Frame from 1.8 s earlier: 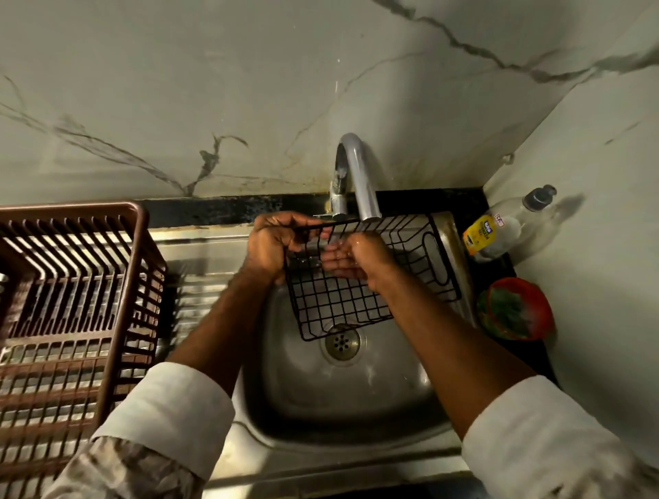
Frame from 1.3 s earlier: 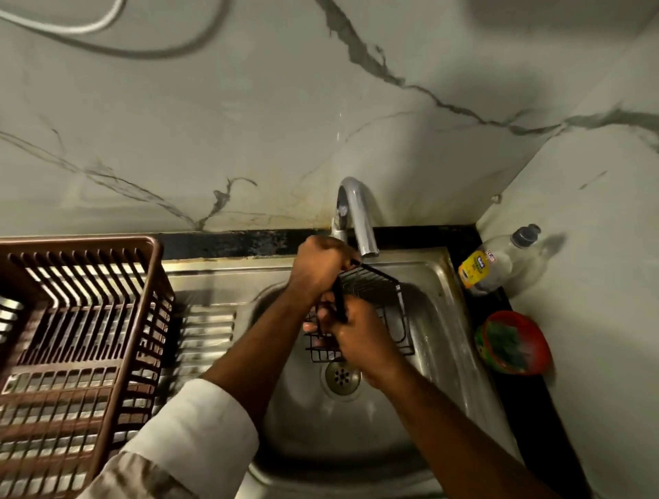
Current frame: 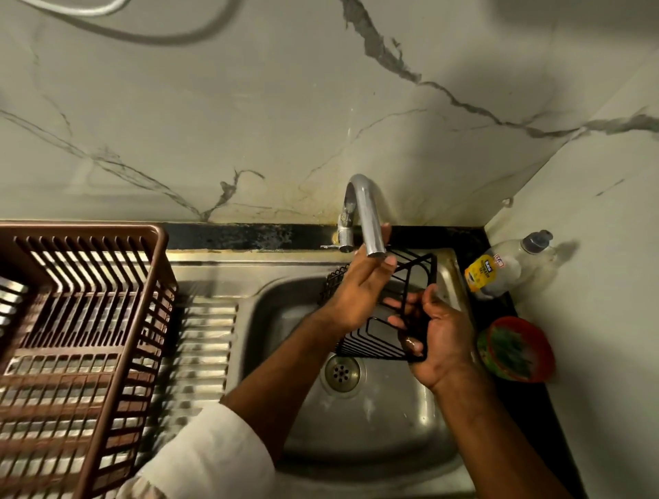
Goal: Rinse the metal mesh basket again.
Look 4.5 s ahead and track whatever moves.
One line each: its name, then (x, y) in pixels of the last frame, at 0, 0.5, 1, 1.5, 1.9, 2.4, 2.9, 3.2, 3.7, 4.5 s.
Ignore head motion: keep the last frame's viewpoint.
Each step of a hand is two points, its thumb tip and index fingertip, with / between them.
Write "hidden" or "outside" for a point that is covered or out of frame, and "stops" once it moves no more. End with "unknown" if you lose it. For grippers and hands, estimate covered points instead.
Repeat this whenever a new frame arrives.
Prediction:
black metal mesh basket: (383, 307) (369, 299) (340, 323) (330, 327) (328, 324) (315, 319) (347, 321) (343, 324) (319, 304) (350, 310)
left hand: (388, 257)/(383, 234) (347, 253)/(350, 228) (313, 256)/(320, 278) (291, 263)/(306, 287) (292, 259)/(307, 281) (275, 264)/(289, 284) (311, 259)/(326, 281) (326, 300)/(308, 276) (297, 315)/(271, 308) (257, 299)/(285, 318)
right hand: (431, 287)/(404, 299) (431, 273)/(414, 291) (370, 262)/(367, 262) (338, 238)/(348, 253) (350, 265)/(365, 237) (343, 302)/(368, 269) (381, 299)/(395, 278) (377, 287)/(381, 281) (384, 316)/(392, 297) (412, 299)/(416, 275)

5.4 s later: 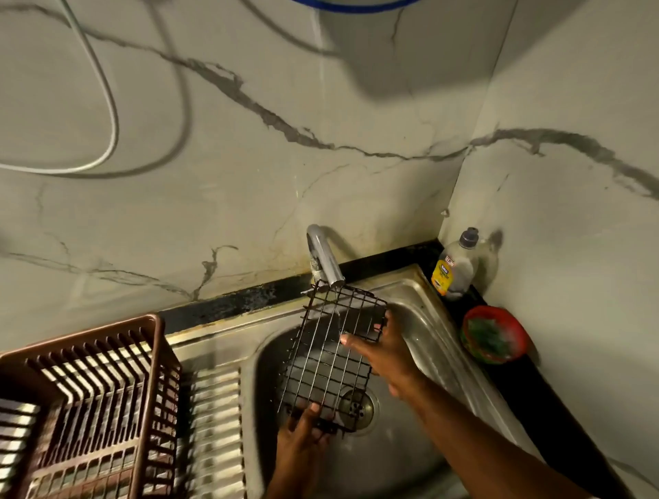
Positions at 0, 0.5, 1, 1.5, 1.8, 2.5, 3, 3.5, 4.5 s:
black metal mesh basket: (332, 357) (338, 345) (338, 328) (335, 322) (328, 331) (310, 348) (320, 351) (336, 382) (336, 372)
left hand: (331, 404)/(318, 406) (326, 353)/(288, 309) (317, 324)/(310, 312) (313, 318)/(307, 311) (302, 321)/(300, 320) (280, 344)/(285, 349) (294, 359)/(297, 356) (276, 364)/(293, 378) (301, 366)/(305, 358)
right hand: (338, 342)/(377, 310) (338, 347)/(371, 282) (343, 336)/(374, 269) (340, 330)/(369, 265) (333, 329)/(357, 262) (326, 328)/(332, 301) (343, 290)/(348, 315) (352, 378)/(375, 379) (365, 344)/(357, 324)

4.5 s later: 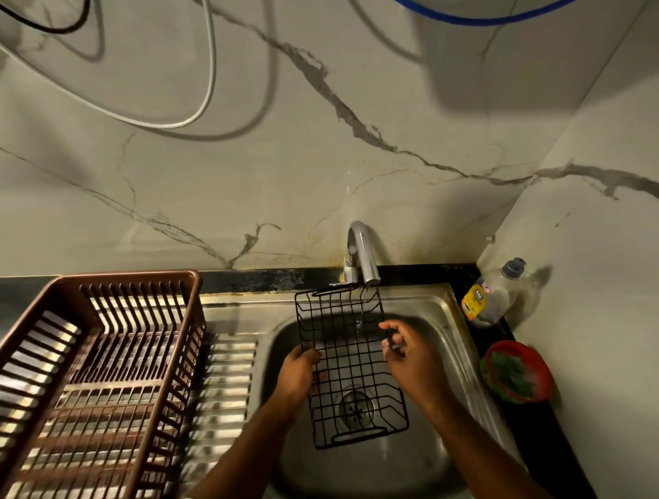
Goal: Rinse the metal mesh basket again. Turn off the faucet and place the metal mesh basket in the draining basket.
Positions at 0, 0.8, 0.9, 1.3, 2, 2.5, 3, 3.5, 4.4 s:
black metal mesh basket: (350, 367) (362, 374) (363, 375) (362, 376) (359, 379) (359, 379) (358, 376) (361, 377) (353, 392)
left hand: (317, 353)/(322, 346) (332, 364)/(334, 359) (332, 365)/(335, 361) (331, 365)/(333, 363) (326, 366)/(331, 371) (328, 367)/(332, 370) (326, 367)/(329, 370) (327, 368)/(332, 372) (296, 357)/(302, 369)
right hand: (384, 348)/(380, 327) (343, 269)/(342, 278) (352, 271)/(343, 277) (353, 271)/(337, 276) (335, 285)/(332, 276) (338, 277)/(339, 278) (353, 274)/(356, 278) (368, 310)/(364, 302) (388, 392)/(375, 380)

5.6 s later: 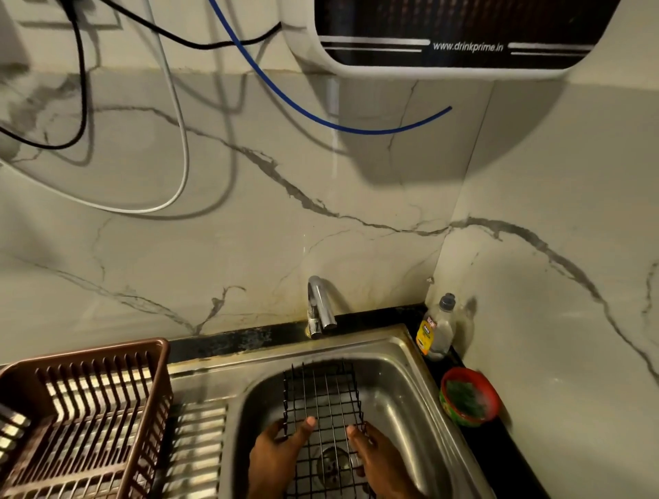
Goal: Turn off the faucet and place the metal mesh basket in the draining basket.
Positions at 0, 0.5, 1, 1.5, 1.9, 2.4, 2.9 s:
black metal mesh basket: (324, 432) (300, 433) (242, 437) (115, 442) outside outside outside
left hand: (319, 415)/(285, 421) (281, 404)/(272, 409) (212, 400)/(208, 398) (57, 412)/(82, 417) outside outside/(1, 489) outside
right hand: (349, 422)/(357, 425) (322, 411)/(326, 419) (270, 411)/(278, 414) (140, 409)/(189, 388) (5, 443)/(61, 432) (57, 483)/(70, 489) (62, 488)/(107, 462)

